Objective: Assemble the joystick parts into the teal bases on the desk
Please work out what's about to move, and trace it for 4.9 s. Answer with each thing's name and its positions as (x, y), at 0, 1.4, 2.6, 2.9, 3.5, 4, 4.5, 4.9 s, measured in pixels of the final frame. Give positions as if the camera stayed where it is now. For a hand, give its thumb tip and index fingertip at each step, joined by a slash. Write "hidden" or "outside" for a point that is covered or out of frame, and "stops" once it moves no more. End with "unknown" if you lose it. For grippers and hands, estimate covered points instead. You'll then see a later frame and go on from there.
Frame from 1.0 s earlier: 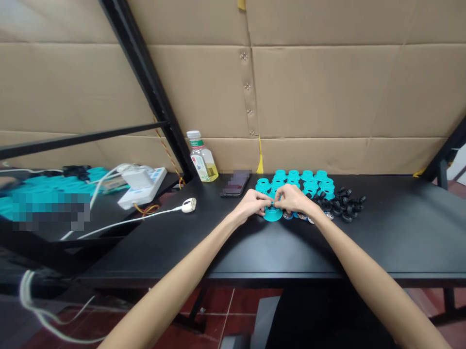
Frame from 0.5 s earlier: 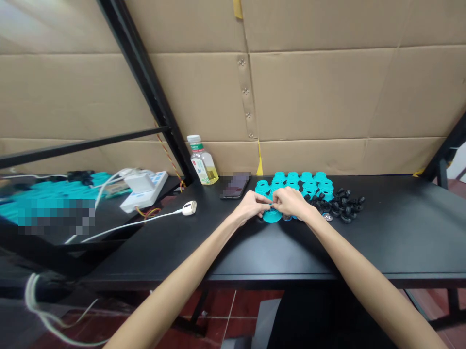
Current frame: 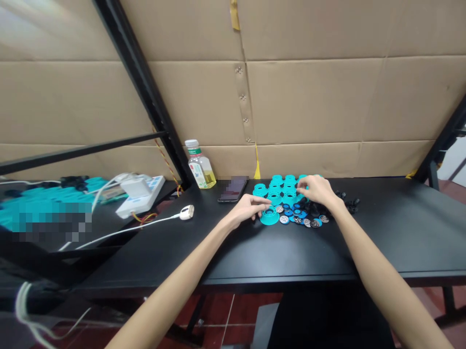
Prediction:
left hand: (271, 207)/(272, 204) (272, 223)/(272, 211) (272, 223)/(271, 212) (272, 223)/(272, 212) (272, 223)/(269, 214) stops
right hand: (299, 189)/(299, 190) (274, 205)/(269, 205) (271, 207)/(275, 209) (271, 208)/(269, 207) (266, 209)/(272, 208) (268, 206)/(275, 210) (263, 202)/(274, 210) (260, 198)/(278, 210)

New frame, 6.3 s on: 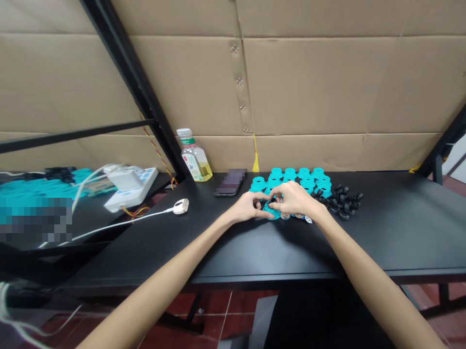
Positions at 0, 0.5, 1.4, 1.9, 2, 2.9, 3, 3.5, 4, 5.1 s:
right hand: (273, 204)/(270, 201) (262, 194)/(272, 199) (268, 202)/(279, 203) (273, 201)/(267, 200) (273, 203)/(267, 202) (266, 193)/(279, 200) (267, 193)/(279, 200) (270, 204)/(277, 203) (273, 203)/(267, 199) (273, 200)/(273, 199)

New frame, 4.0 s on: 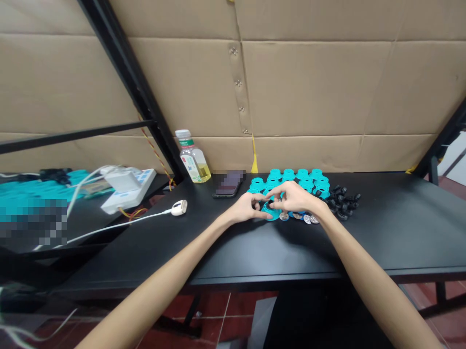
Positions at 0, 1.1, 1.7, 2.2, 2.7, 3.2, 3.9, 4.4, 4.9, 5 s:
left hand: (272, 218)/(272, 205) (271, 219)/(272, 206) (271, 220)/(272, 205) (272, 221)/(272, 209) (271, 219)/(271, 207) (271, 219)/(258, 215) (269, 220)/(273, 207) stops
right hand: (271, 203)/(266, 200) (271, 201)/(271, 200) (270, 204)/(276, 207) (272, 210)/(266, 208) (266, 205)/(265, 209) (269, 207)/(264, 209) (264, 208)/(262, 210) (260, 206)/(261, 207) (265, 204)/(262, 206) (264, 203)/(266, 208)

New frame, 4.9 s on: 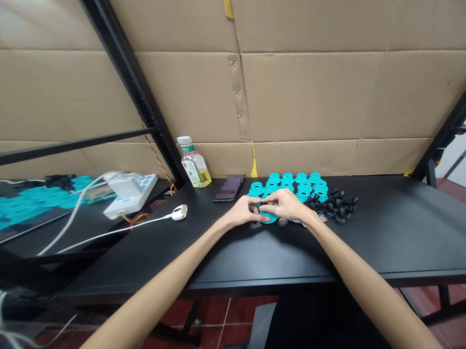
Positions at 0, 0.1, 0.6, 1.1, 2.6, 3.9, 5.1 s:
teal plastic base: (268, 215) (268, 216) (268, 213) (269, 216) (267, 211) (259, 179) (260, 180)
black joystick knob: (262, 205) (262, 204) (264, 199) (265, 203) (264, 200) hidden (258, 173)
left hand: (270, 221)/(271, 209) (270, 221)/(271, 209) (270, 217)/(269, 208) (269, 220)/(271, 212) (271, 216)/(271, 204) (264, 174)/(257, 167) (262, 188)/(255, 184)
right hand: (264, 208)/(261, 210) (263, 207)/(265, 212) (262, 202)/(262, 205) (262, 204)/(260, 209) (260, 198)/(261, 200) (285, 169)/(289, 185) (283, 180)/(288, 192)

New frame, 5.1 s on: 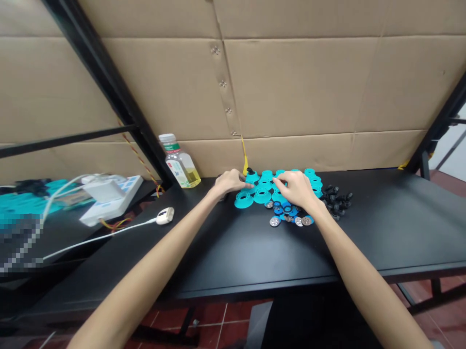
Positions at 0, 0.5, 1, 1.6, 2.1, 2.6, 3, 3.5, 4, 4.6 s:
teal plastic base: (247, 190) (244, 171) (253, 211) (258, 218) stops
small black ring: hidden hidden hidden hidden hidden (271, 197) (265, 195) (263, 193) (260, 196) (256, 200)
left hand: (254, 186)/(247, 182) (250, 172)/(241, 168) (256, 215)/(255, 203) (261, 223)/(266, 207) (262, 216)/(263, 200) (263, 204)/(264, 199) (264, 198)/(264, 198) (263, 197)/(262, 193) (260, 200)/(260, 200) (256, 199)/(254, 200)
right hand: (275, 178)/(281, 190) (279, 178)/(282, 188) (290, 191)/(288, 194) (282, 204)/(278, 207) (285, 203)/(282, 208) (274, 199)/(274, 203) (267, 194)/(268, 198) (264, 194)/(265, 198) (262, 197)/(262, 200) (272, 204)/(270, 206)

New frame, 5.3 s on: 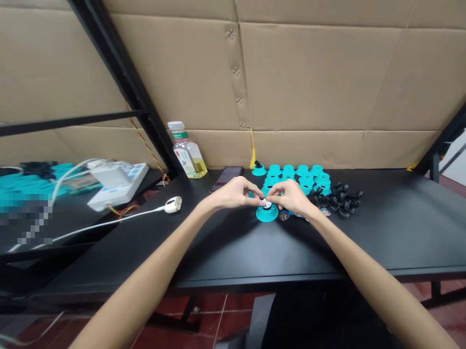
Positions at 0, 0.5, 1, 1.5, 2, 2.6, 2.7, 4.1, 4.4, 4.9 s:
small blue ring: hidden hidden hidden hidden hidden (273, 193) (269, 198) (266, 192) (266, 203) (267, 207)
left hand: (266, 204)/(265, 202) (266, 216)/(269, 207) (264, 204)/(267, 198) (260, 203)/(264, 198) (261, 203)/(266, 199) (262, 203)/(265, 197) (262, 203)/(264, 197) (267, 195)/(264, 192) (261, 211)/(264, 199) (266, 216)/(267, 206)
right hand: (268, 199)/(268, 202) (269, 202)/(267, 204) (273, 196)/(270, 193) (284, 192)/(278, 194) (277, 200)/(280, 200) (275, 191)/(276, 196) (272, 196)/(273, 199) (269, 190)/(268, 194) (268, 200)/(269, 202) (266, 204)/(267, 207)

